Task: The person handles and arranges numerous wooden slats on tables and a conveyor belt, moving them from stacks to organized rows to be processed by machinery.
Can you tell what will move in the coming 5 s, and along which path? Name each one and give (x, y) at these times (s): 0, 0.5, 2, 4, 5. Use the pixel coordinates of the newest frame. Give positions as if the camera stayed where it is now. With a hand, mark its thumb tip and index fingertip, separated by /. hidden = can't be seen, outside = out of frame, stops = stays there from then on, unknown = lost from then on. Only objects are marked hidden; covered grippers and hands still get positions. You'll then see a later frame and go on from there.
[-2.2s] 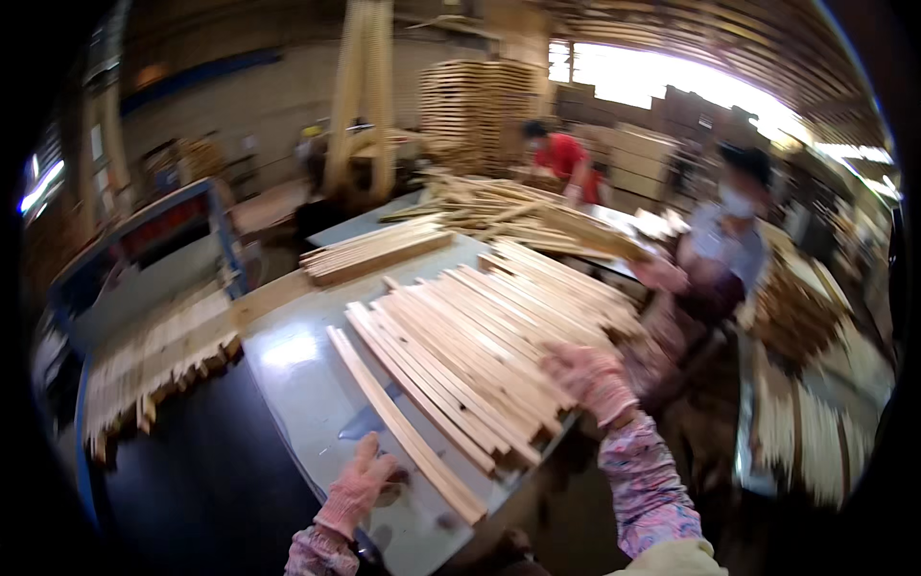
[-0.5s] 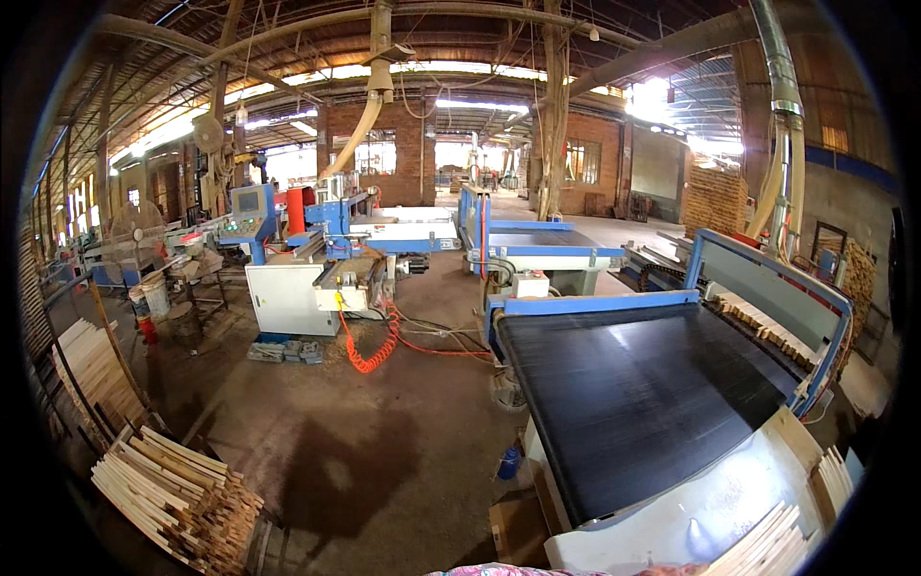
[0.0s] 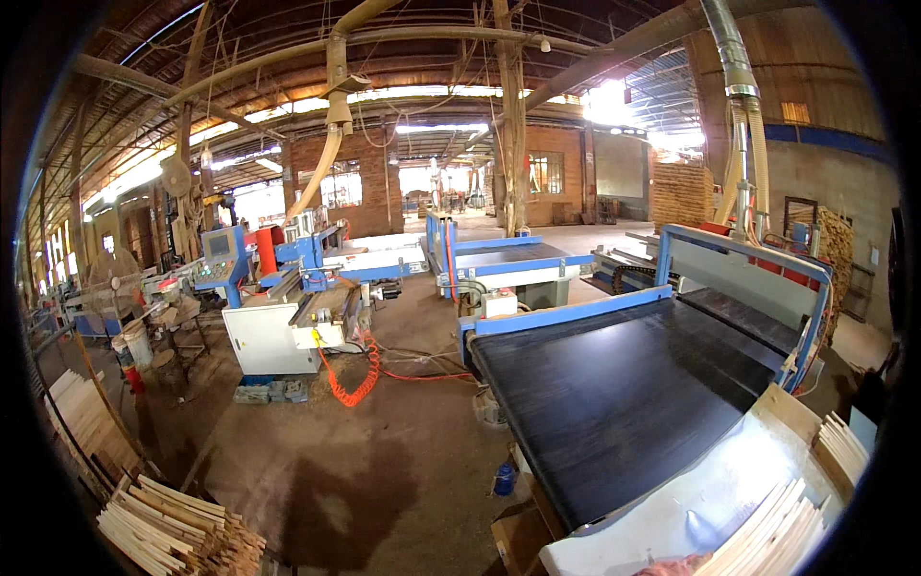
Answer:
wide batch of wooden slats: (770, 536) hidden (670, 473) hidden hidden
left hand: outside/(693, 552) outside/(702, 564) (611, 426)/(610, 413) unknown

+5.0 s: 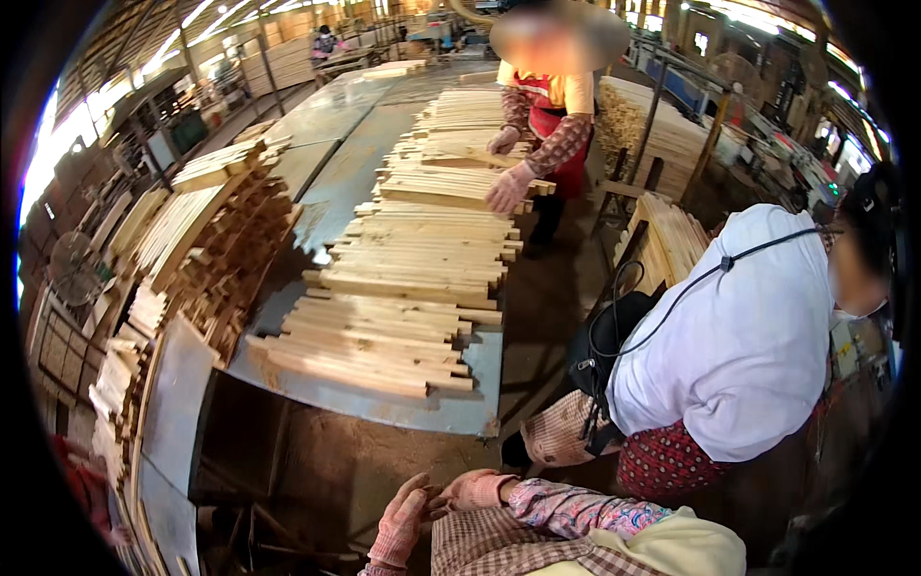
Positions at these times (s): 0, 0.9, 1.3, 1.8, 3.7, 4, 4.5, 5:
small bundle of wooden slats: (403, 271) (403, 271) (426, 250) (420, 266) (365, 333) (291, 407) outside hidden
left hand: (414, 490)/(425, 475) (422, 293)/(421, 294) (402, 292)/(414, 298) (417, 312)/(420, 312) (420, 340)/(394, 350) (327, 436)/(289, 465) unknown
right hand: (448, 503)/(447, 500) (523, 243)/(532, 241) (518, 250)/(531, 248) (455, 253)/(465, 245) (423, 290)/(436, 298) (304, 384)/(322, 386) unknown

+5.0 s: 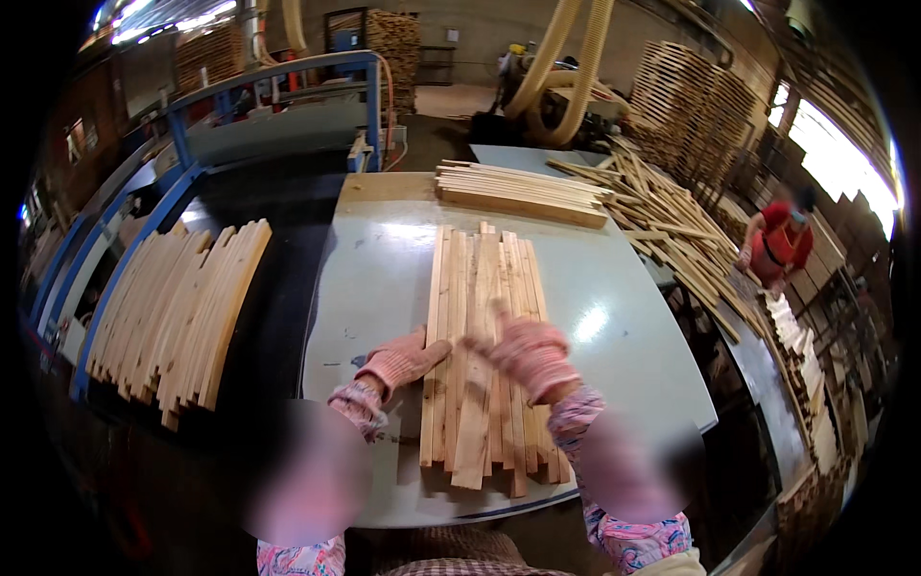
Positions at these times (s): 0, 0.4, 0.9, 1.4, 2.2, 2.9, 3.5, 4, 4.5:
small bundle of wooden slats: (458, 346) (463, 345) (437, 333) (336, 320) (240, 313) (249, 320) stops
narrow bundle of wooden slats: (521, 353) (521, 353) (521, 359) (478, 357) (527, 321) (544, 349) stops
single wooden slat: (479, 353) (587, 327) (555, 349) hidden hidden hidden hidden hidden hidden
single wooden slat: hidden hidden hidden hidden hidden hidden (381, 335) (283, 330) (283, 330)
single wooden slat: hidden hidden hidden hidden hidden hidden hidden (496, 358) (473, 339)
left hand: (445, 344)/(426, 332) (484, 460)/(452, 386) (443, 467)/(418, 398) (316, 449)/(289, 396) (235, 445)/(228, 401) (250, 446)/(234, 405) (227, 450)/(211, 411) (223, 451)/(205, 410) (219, 444)/(202, 409)
right hand: (468, 342)/(506, 300) (588, 332)/(589, 322) (492, 363)/(498, 338) (307, 360)/(324, 325) (532, 379)/(552, 347) (218, 344)/(229, 324) (351, 330)/(364, 318) (323, 329)/(351, 295) (484, 337)/(493, 338)

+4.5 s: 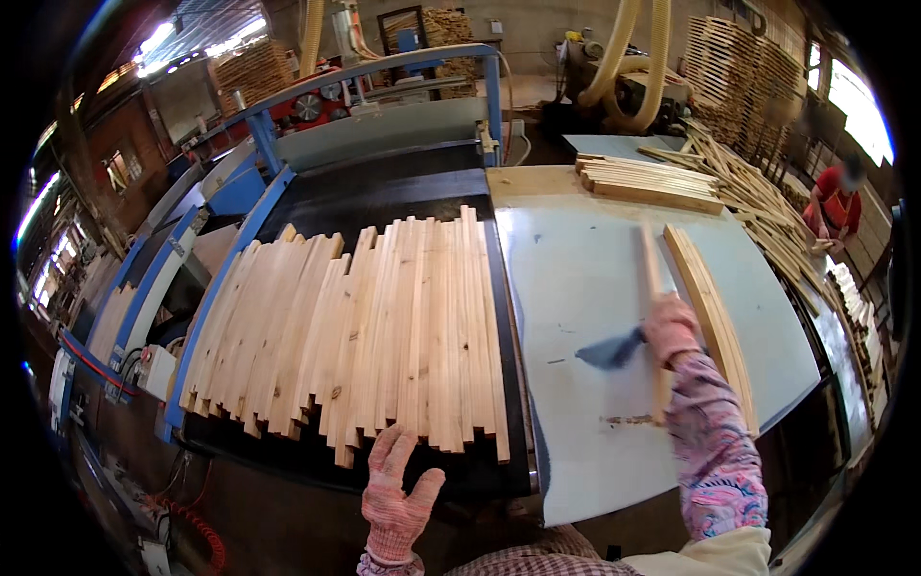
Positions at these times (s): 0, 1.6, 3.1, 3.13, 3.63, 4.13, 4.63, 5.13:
narrow bundle of wooden slats: (715, 320) (715, 320) (694, 339) (696, 340) (695, 291) hidden hidden hidden
single wooden slat: (658, 317) (534, 313) hidden hidden hidden hidden hidden hidden
left hand: (439, 472)/(409, 435) (159, 364)/(150, 361) (689, 348)/(680, 319) (691, 347)/(688, 315) (691, 358)/(681, 324) (833, 325)/(836, 295) (860, 339)/(855, 318) (843, 348)/(836, 348)
right hand: (659, 315)/(664, 315) (582, 343)/(580, 340) (730, 378)/(726, 360) (726, 375)/(720, 363) (713, 430)/(702, 410) (832, 407)/(823, 400) (857, 390)/(850, 391) (869, 349)/(867, 356)

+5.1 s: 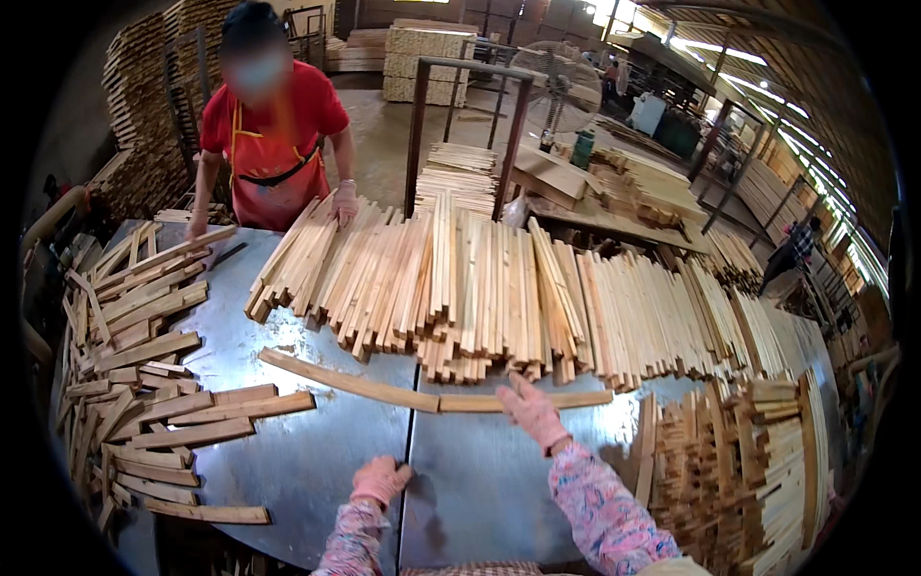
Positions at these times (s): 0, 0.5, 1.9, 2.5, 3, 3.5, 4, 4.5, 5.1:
bundle of pale wooden slats: (482, 281) (479, 279) (454, 273) (463, 343) (503, 365) (792, 451) (802, 439) hidden hidden
large bundle of wooden slats: hidden hidden hidden hidden hidden hidden hidden (527, 305) (454, 277)
left hand: (408, 471)/(395, 469) (411, 475)/(396, 474) (444, 284)/(419, 273) (458, 403)/(443, 387) (472, 424)/(468, 420) (782, 494)/(779, 463) (788, 502)/(783, 508) (694, 449)/(690, 423) (406, 339)/(380, 330)
right hand: (498, 392)/(509, 377) (426, 292)/(448, 269) (478, 280)/(492, 277) (494, 398)/(502, 392) (521, 427)/(545, 402) (827, 463)/(819, 441) (798, 493)/(800, 489) (784, 352)/(782, 319) (526, 343)/(534, 338)

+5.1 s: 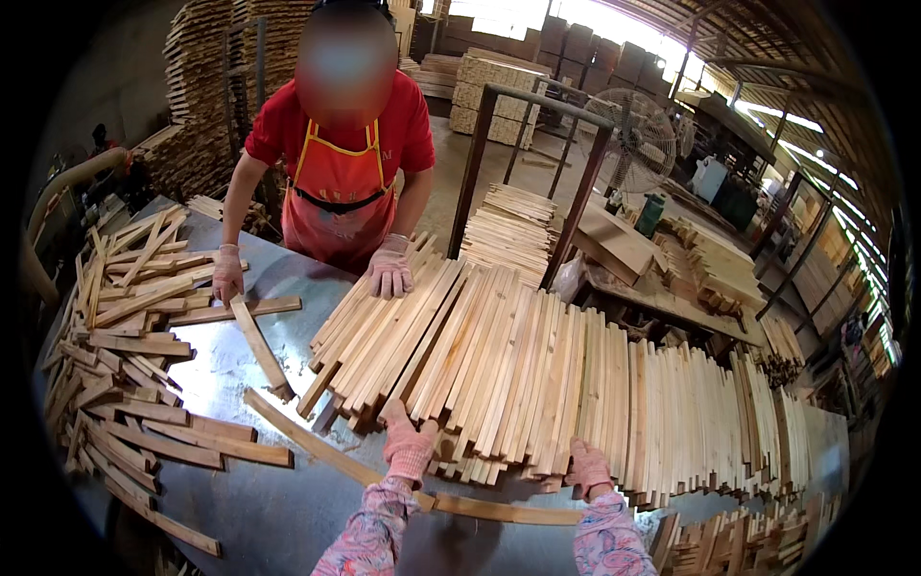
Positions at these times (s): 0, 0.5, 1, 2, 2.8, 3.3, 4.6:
large bundle of wooden slats: (504, 372) (503, 360) (495, 359) (509, 402) (498, 438) (487, 444) hidden
left hand: (431, 423)/(403, 404) (436, 412)/(416, 406) (448, 434)/(424, 390) (452, 427)/(423, 399) (436, 467)/(420, 459) (432, 487)/(424, 477) unknown
right hand: (565, 448)/(575, 440) (556, 451)/(563, 446) (554, 451)/(574, 433) (570, 458)/(587, 461) (559, 489)/(571, 469) (557, 493)/(571, 473) outside/(568, 537)

